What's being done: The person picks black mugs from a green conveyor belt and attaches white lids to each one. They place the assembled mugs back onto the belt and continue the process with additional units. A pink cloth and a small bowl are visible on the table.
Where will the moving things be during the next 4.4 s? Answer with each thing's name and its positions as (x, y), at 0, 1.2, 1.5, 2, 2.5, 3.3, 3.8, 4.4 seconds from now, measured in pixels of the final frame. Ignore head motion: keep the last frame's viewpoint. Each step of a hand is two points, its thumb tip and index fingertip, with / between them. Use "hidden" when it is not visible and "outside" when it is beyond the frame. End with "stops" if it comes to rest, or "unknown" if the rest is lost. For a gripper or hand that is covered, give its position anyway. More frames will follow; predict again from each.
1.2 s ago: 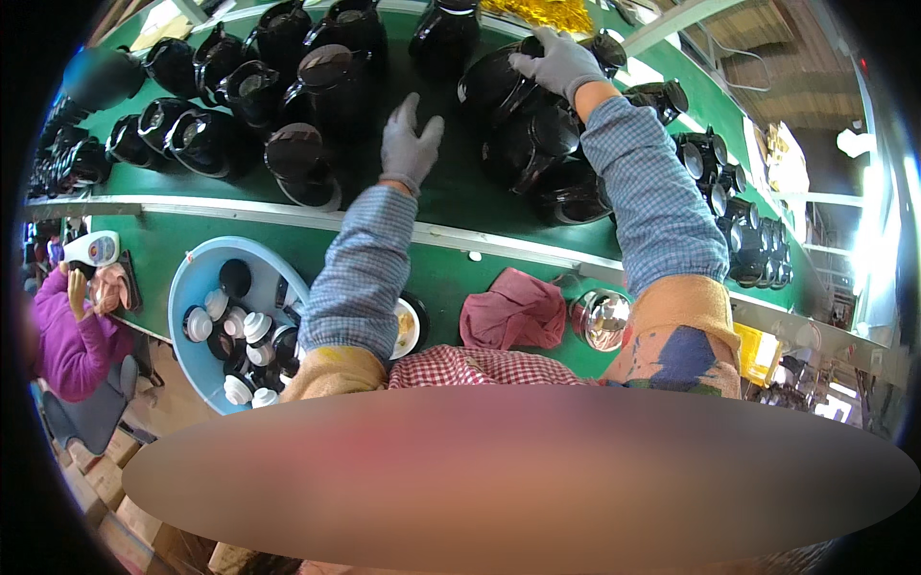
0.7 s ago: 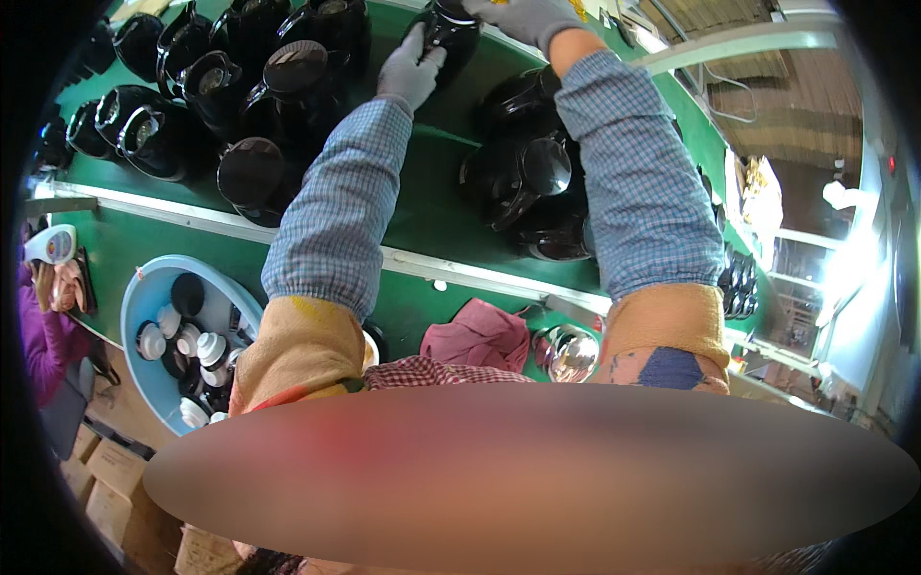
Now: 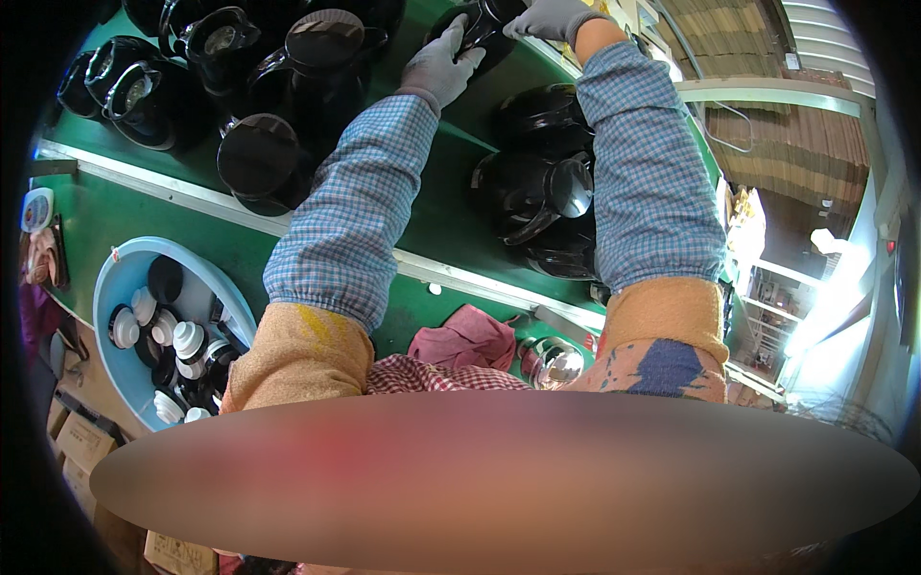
black lidded mug: (479, 32) (479, 40) (478, 41) (533, 61) (538, 193) stops
black lidded mug: (266, 164) (266, 164) (266, 164) (266, 164) (278, 183) (411, 239) (387, 234) (382, 226)
left hand: (474, 50)/(454, 16) (473, 52)/(452, 20) (477, 55)/(451, 21) (501, 227)/(530, 173) (248, 151)/(262, 90) (414, 235)/(404, 203) (409, 221)/(409, 184) (405, 205)/(419, 171)
right hand: (502, 31)/outside (475, 8)/outside (472, 1)/outside (543, 15)/(570, 4) (274, 193)/(267, 104) (471, 251)/(438, 199) (475, 225)/(425, 231) (462, 232)/(421, 238)

